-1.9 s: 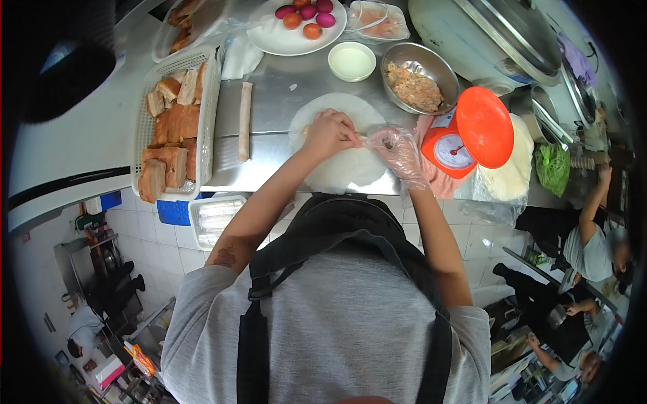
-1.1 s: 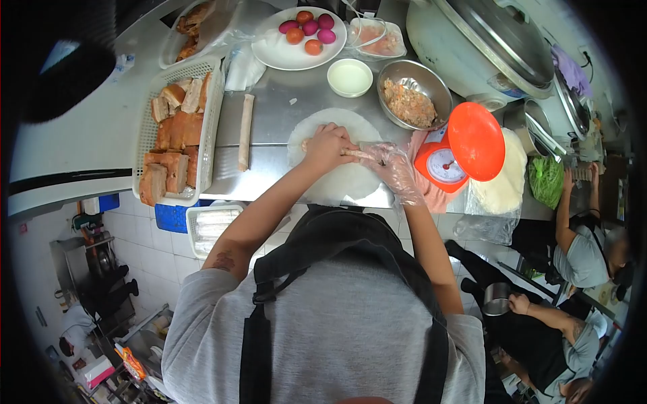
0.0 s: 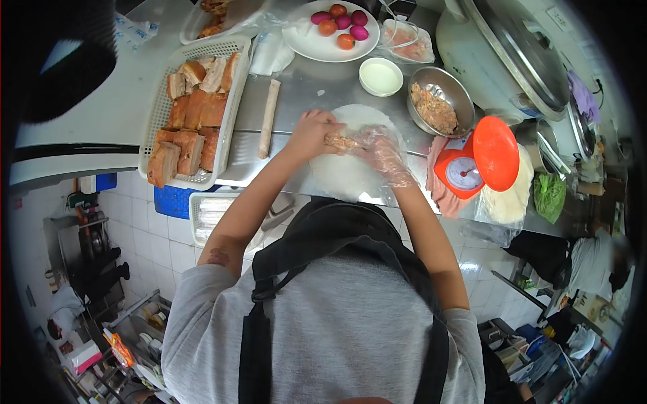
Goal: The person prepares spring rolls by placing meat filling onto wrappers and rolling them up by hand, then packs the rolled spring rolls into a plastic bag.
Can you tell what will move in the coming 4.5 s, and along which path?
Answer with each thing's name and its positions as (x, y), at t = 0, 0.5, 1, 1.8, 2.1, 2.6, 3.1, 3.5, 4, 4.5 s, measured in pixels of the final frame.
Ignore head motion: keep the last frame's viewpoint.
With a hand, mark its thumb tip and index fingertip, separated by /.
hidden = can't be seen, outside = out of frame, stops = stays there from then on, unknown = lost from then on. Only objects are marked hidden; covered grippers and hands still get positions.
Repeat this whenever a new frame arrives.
left hand: (339, 149)/(344, 133) (324, 145)/(329, 133) (319, 143)/(325, 131) (324, 144)/(329, 133) (324, 143)/(329, 132) (325, 143)/(331, 131) (349, 150)/(354, 139) (354, 150)/(359, 140) (353, 147)/(354, 141) (354, 154)/(359, 137)
right hand: (352, 150)/(355, 140) (341, 148)/(344, 135) (326, 145)/(330, 132) (333, 147)/(340, 140) (329, 145)/(332, 131) (340, 147)/(343, 134) (355, 152)/(357, 141) (367, 152)/(370, 142) (358, 151)/(368, 143) (372, 154)/(373, 144)

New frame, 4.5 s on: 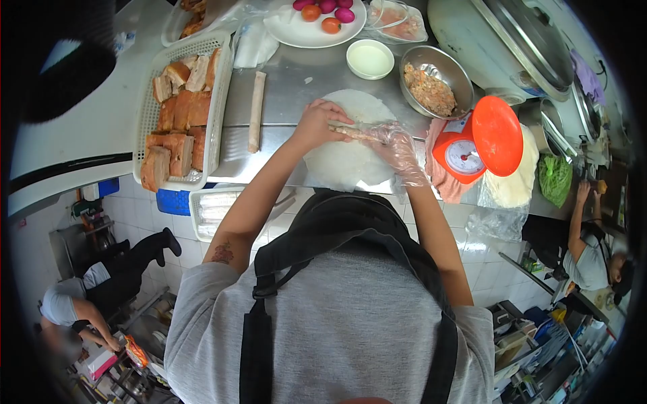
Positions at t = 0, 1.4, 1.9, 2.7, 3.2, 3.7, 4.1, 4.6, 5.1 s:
left hand: (347, 141)/(351, 124) (387, 146)/(391, 139) (354, 138)/(358, 129) (339, 135)/(344, 125) (328, 131)/(334, 122) (313, 130)/(318, 118) (306, 131)/(312, 117) stops
right hand: (365, 141)/(366, 130) (397, 151)/(401, 139) (385, 145)/(385, 131) (350, 137)/(355, 128) (337, 139)/(342, 130) (322, 136)/(326, 125) (315, 132)/(320, 121) (328, 134)/(335, 128) (365, 144)/(364, 132)

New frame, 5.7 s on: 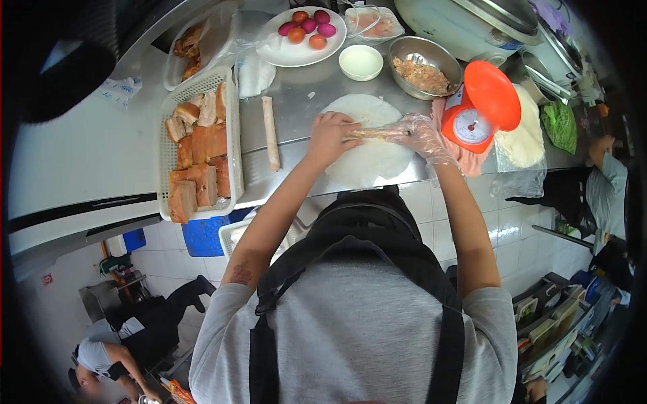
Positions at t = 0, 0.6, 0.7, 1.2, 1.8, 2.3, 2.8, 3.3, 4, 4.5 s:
spring roll wrapper with meat filling: (367, 134) (372, 135) (375, 133) (371, 133) (359, 135) (355, 135) (354, 135) (356, 135) (350, 119) (354, 114)
left hand: (357, 143)/(358, 127) (374, 143)/(374, 129) (374, 143)/(373, 129) (362, 138)/(363, 131) (349, 140)/(350, 128) (332, 143)/(332, 131) (330, 161)/(331, 137) (346, 180)/(358, 165) (339, 101)/(339, 92) (327, 115)/(336, 75)
right hand: (391, 145)/(390, 128) (403, 146)/(400, 130) (403, 146)/(401, 130) (391, 135)/(386, 122) (357, 138)/(361, 130) (347, 142)/(349, 134) (382, 138)/(380, 118) (398, 145)/(407, 135) (394, 114)/(398, 112) (344, 121)/(340, 113)

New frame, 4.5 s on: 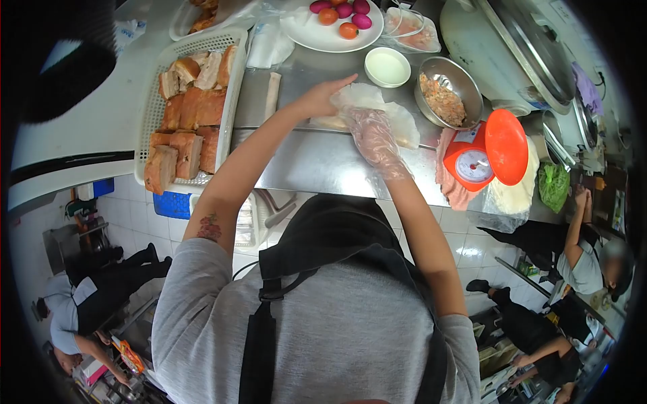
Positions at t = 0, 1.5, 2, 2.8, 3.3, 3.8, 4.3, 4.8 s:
spring roll wrapper with meat filling: (364, 119) (365, 130) (368, 134) (371, 140) (359, 137) (367, 138) (364, 142) (364, 145)
left hand: (335, 111)/(358, 73) (348, 108)/(346, 78) (352, 131)/(353, 84) (362, 139)/(367, 97) (359, 120)/(365, 98) (365, 126)/(365, 99) (358, 141)/(369, 107) (350, 158)/(349, 143)
right hand: (353, 124)/(351, 114) (315, 146)/(316, 131) (360, 152)/(364, 139) (386, 167)/(386, 149) (354, 156)/(358, 140) (339, 149)/(342, 135) (386, 171)/(391, 153) (395, 177)/(402, 163)

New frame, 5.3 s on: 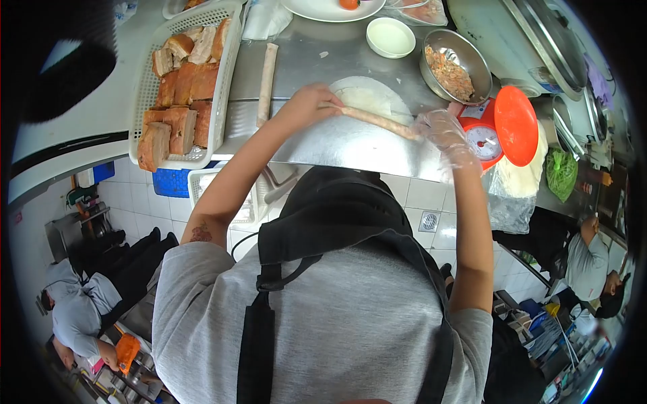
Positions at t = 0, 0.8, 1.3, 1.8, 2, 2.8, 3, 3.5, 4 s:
spring roll wrapper with meat filling: (370, 111) (364, 110) (363, 106) (360, 105) (360, 104) (359, 104) (360, 104) (352, 101) (349, 101)
left hand: (336, 117)/(339, 104) (354, 125)/(363, 113) (358, 114)/(364, 107) (353, 119)/(366, 93) (352, 114)/(361, 86) (353, 112)/(362, 96) (353, 111)/(363, 95) (343, 110)/(350, 90) (355, 118)/(357, 100)
right hand: (412, 127)/(415, 126) (403, 141)/(407, 129) (376, 128)/(379, 110) (373, 113)/(371, 106) (377, 108)/(373, 104) (380, 123)/(386, 110) (396, 134)/(404, 119) (391, 94)/(407, 62) (368, 59)/(386, 28)

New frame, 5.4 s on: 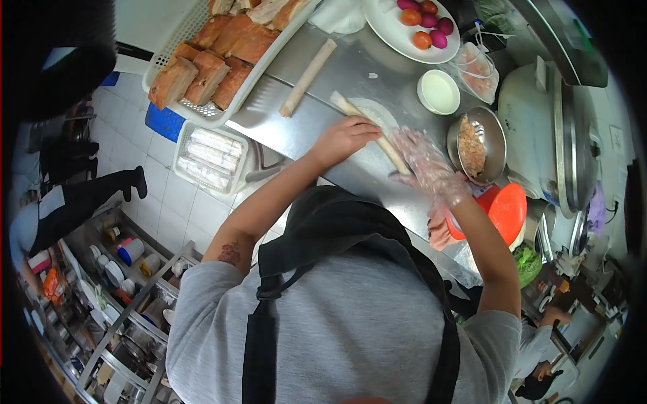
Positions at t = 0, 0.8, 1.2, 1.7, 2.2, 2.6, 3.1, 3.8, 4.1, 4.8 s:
left hand: (365, 141)/(379, 134) (364, 142)/(377, 133) (364, 143)/(376, 135) (366, 143)/(380, 135) (365, 143)/(379, 135) (364, 144)/(380, 136) (365, 144)/(382, 136) (374, 140)/(384, 132) (377, 137)/(385, 131) (379, 132)/(386, 125)
right hand: (394, 179)/(396, 133) (400, 182)/(393, 135) (368, 148)/(353, 94) (389, 178)/(391, 129) (368, 155)/(366, 103) (376, 158)/(365, 109) (390, 173)/(394, 125) (391, 172)/(398, 151) (386, 154)/(398, 144) (378, 140)/(389, 128)

